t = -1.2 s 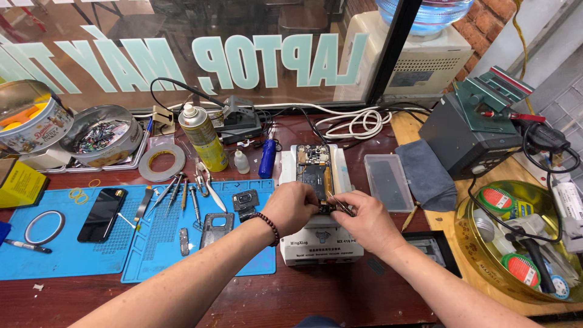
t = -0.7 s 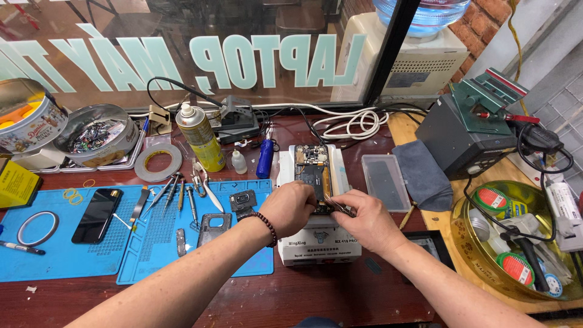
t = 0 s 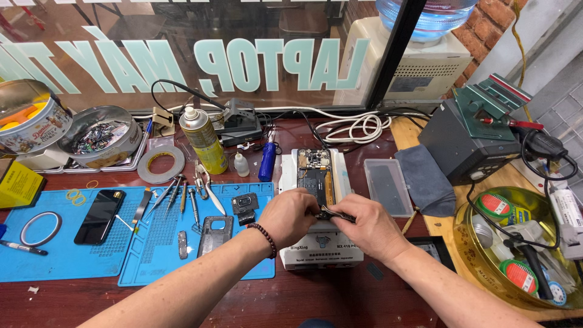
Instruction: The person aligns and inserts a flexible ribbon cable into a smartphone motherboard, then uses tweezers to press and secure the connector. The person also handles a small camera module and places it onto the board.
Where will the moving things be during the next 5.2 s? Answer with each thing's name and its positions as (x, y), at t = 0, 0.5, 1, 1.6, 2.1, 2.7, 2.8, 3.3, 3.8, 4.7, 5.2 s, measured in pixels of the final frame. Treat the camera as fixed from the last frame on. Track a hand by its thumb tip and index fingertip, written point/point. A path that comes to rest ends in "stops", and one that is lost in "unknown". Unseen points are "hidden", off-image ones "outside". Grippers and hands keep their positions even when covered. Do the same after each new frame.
metal tweezers: (340, 215) (350, 201) (346, 194) (339, 196) (338, 198) (341, 192) stops
right hand: (334, 220)/(331, 208) (336, 208)/(336, 205) (328, 212)/(338, 210) (327, 214)/(340, 205) (327, 212)/(334, 209) stops

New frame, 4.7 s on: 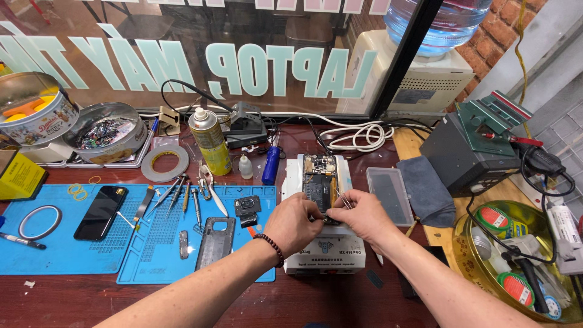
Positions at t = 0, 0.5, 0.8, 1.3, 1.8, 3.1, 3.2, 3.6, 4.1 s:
metal tweezers: (344, 201) (344, 201) (345, 203) (351, 210) (334, 224) (327, 225) (326, 224) (351, 219) (355, 210)
left hand: (319, 222)/(317, 221) (319, 222)/(318, 221) (320, 223)/(318, 222) (319, 223)/(317, 222) (322, 222)/(319, 220) (319, 223)/(322, 220) (318, 223)/(322, 219) (318, 222)/(319, 219) (322, 202)/(314, 193)
right hand: (328, 214)/(334, 212) (329, 215)/(335, 213) (329, 215)/(336, 214) (332, 211)/(337, 208) (337, 233)/(331, 214) (343, 235)/(331, 218) (342, 234)/(329, 216) (340, 224)/(342, 210) (337, 214)/(339, 207)

